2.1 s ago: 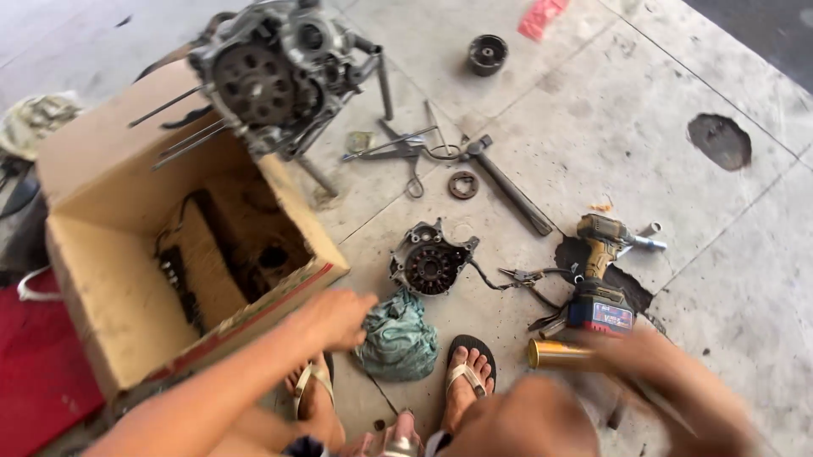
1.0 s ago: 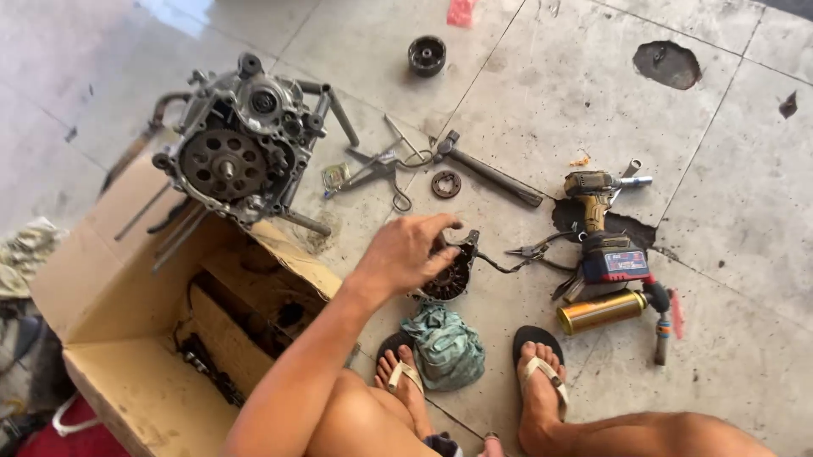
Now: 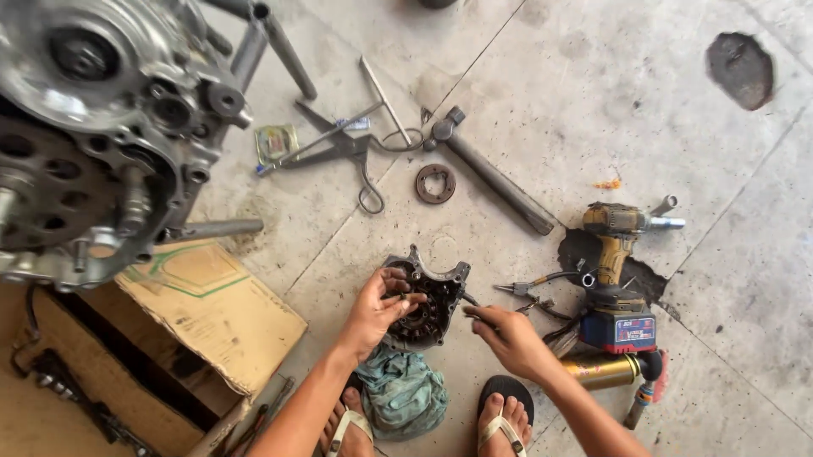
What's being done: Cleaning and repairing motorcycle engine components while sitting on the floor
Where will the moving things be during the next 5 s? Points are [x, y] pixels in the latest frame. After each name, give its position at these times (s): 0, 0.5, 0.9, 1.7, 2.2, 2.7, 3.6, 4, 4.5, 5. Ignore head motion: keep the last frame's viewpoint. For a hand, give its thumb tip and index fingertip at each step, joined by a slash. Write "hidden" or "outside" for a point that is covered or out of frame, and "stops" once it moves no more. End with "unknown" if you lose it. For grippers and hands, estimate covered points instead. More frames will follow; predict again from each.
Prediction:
engine stator cover with wires: [423, 302] [418, 273] [422, 279] [434, 264] [443, 241] [447, 239] [442, 239] stops
silver L-shaped hex key: [473, 316] [447, 297] [428, 294] hidden hidden hidden [441, 257] [440, 245] [444, 269] [435, 248]
left hand: [405, 303]/[405, 277] [418, 299]/[416, 262] [414, 311]/[392, 280] [427, 300]/[412, 262] [434, 278]/[419, 241] [435, 276]/[421, 238] [433, 250]/[428, 247] [430, 259]/[425, 237] [431, 257]/[425, 241] [428, 251]/[424, 239]
right hand: [474, 326]/[464, 316] [430, 297]/[423, 285] [429, 294]/[423, 288] [438, 271]/[436, 270] [448, 249]/[444, 251] [448, 248]/[449, 249] [431, 262]/[430, 260] [436, 254]/[418, 242] [435, 285]/[435, 272] [439, 265]/[424, 233]

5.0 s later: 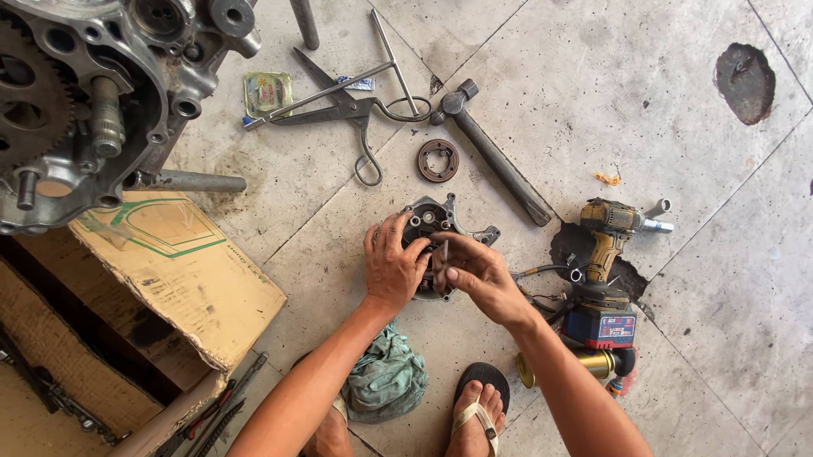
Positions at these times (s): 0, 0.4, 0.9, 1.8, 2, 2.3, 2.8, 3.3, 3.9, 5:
engine stator cover with wires: [434, 244] [436, 245] [430, 258] [437, 259] [440, 259] [436, 262] [424, 290] [363, 347] stops
silver L-shaped hex key: [445, 254] [450, 266] [439, 286] [448, 269] [457, 268] [459, 277] [469, 311] [354, 274] [210, 229] [201, 226]
cardboard box with inner flaps: [127, 330] [127, 330] [127, 330] [127, 330] [127, 330] [127, 330] [127, 330] [127, 330] [44, 368] [58, 368]
left hand: [425, 254]/[424, 242] [430, 257]/[427, 246] [427, 264]/[430, 253] [430, 261]/[432, 251] [433, 259]/[436, 250] [434, 264]/[437, 255] [456, 289]/[452, 281] [174, 353]/[145, 326] [55, 268]/[157, 229] [125, 418]/[112, 415]
right hand: [447, 272]/[435, 236] [442, 264]/[456, 268] [443, 301]/[428, 296] [464, 257]/[444, 226] [481, 256]/[458, 241] [455, 281]/[468, 272] [478, 322]/[482, 325] [239, 335]/[247, 304] [249, 281]/[210, 212] [247, 278]/[204, 211]

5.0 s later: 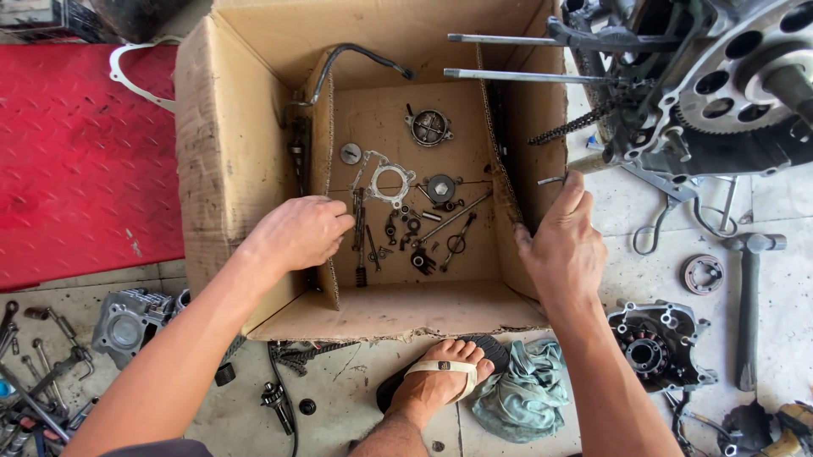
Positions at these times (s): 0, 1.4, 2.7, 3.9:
silver L-shaped hex key: [551, 180] [555, 175] [579, 184] [591, 203]
cardboard box with inner flaps: [381, 178] [389, 169] [393, 176] [412, 180]
dark gear shift shaft: [323, 164] [323, 164] hidden [369, 159]
left hand: [338, 239]/[331, 230] [419, 121]/[416, 118] [385, 142]/[378, 141] [347, 195]/[344, 188]
right hand: [527, 233]/[576, 176] [522, 227]/[583, 168] [572, 212]/[590, 178] [565, 230]/[598, 195]

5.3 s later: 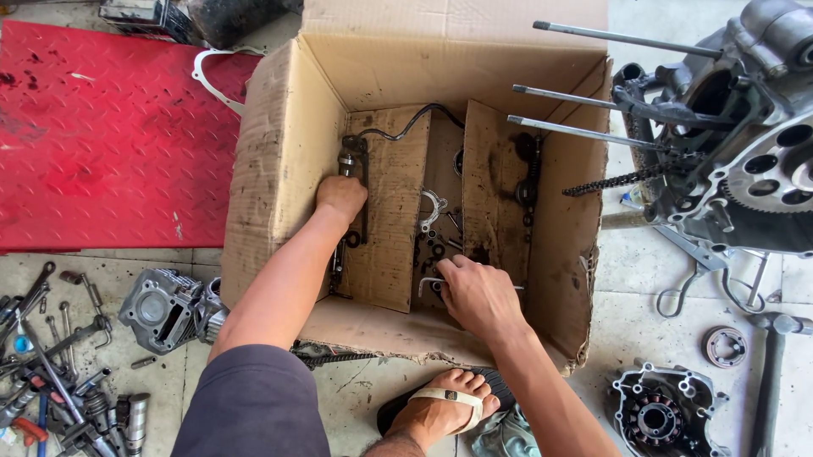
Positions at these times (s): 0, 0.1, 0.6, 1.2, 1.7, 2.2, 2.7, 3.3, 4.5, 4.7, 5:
engine stator cover with wires: [663, 411] [663, 411] [663, 411] [663, 411] [663, 411] [663, 411] [663, 411] [632, 403] [641, 405] stops
silver L-shaped hex key: [432, 282] [431, 282] [431, 281] [430, 280] [434, 264] [763, 432] [667, 446] [607, 424] hidden hidden hidden
small dark bolt: hidden hidden hidden hidden [384, 211] [684, 342] [621, 397] hidden hidden hidden hidden
left hand: [343, 201]/[347, 198] [341, 198]/[346, 197] [335, 204]/[338, 203] [333, 205]/[337, 204] [383, 224]/[383, 214] [649, 352]/[652, 331] [615, 402]/[621, 400] [586, 392]/[587, 390] [598, 403]/[612, 401] stops
right hand: [452, 286]/[453, 278] [453, 286]/[452, 278] [453, 286]/[450, 279] [450, 289]/[450, 282] [453, 274]/[452, 260] [736, 395]/[744, 373] [656, 448]/[665, 436] [616, 432]/[618, 418] [624, 433]/[628, 433] [625, 435]/[629, 432] [621, 431]/[623, 433]

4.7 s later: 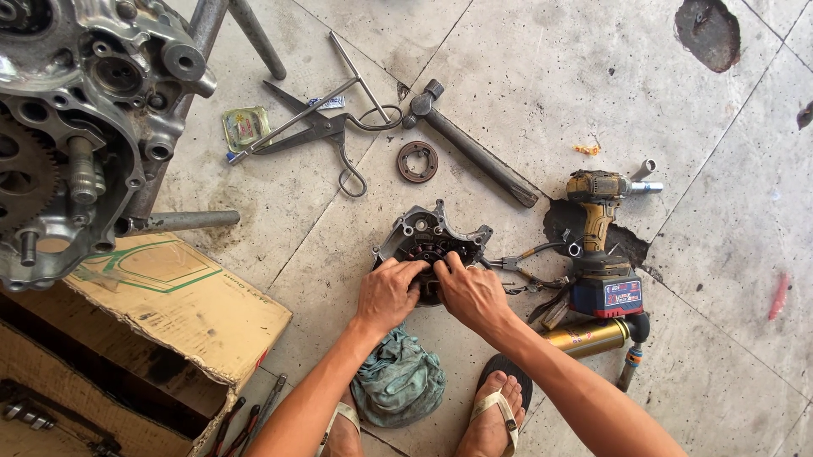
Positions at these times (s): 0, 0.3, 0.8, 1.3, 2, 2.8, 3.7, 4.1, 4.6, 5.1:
silver L-shaped hex key: hidden hidden hidden [447, 254] [442, 292] [421, 310] [428, 276] [440, 285] [428, 274] [429, 292]
right hand: [448, 282]/[450, 275] [446, 280]/[451, 277] [442, 280]/[451, 275] [456, 261]/[450, 250] [444, 279]/[430, 277] [424, 324]/[401, 292] [437, 264]/[426, 252] [465, 277]/[432, 284] [439, 269]/[430, 264] [423, 306]/[423, 293]

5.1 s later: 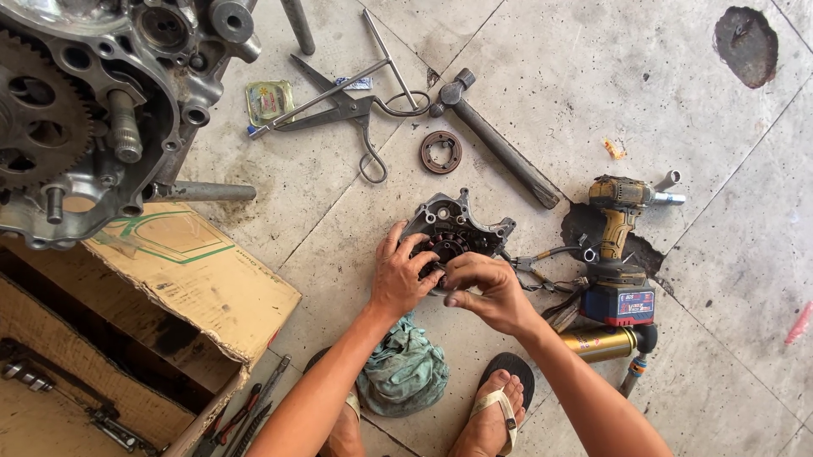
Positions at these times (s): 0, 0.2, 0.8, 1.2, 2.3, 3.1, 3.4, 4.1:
silver L-shaped hex key: [451, 286] [448, 266] [456, 263] [444, 283] [438, 280] [457, 278] stops
right hand: [444, 300]/[445, 287] [462, 254]/[445, 251] [469, 264]/[449, 245] [438, 282]/[435, 275] [456, 286]/[436, 299] [450, 290]/[443, 259] [468, 261]/[450, 223] [453, 288]/[442, 258]

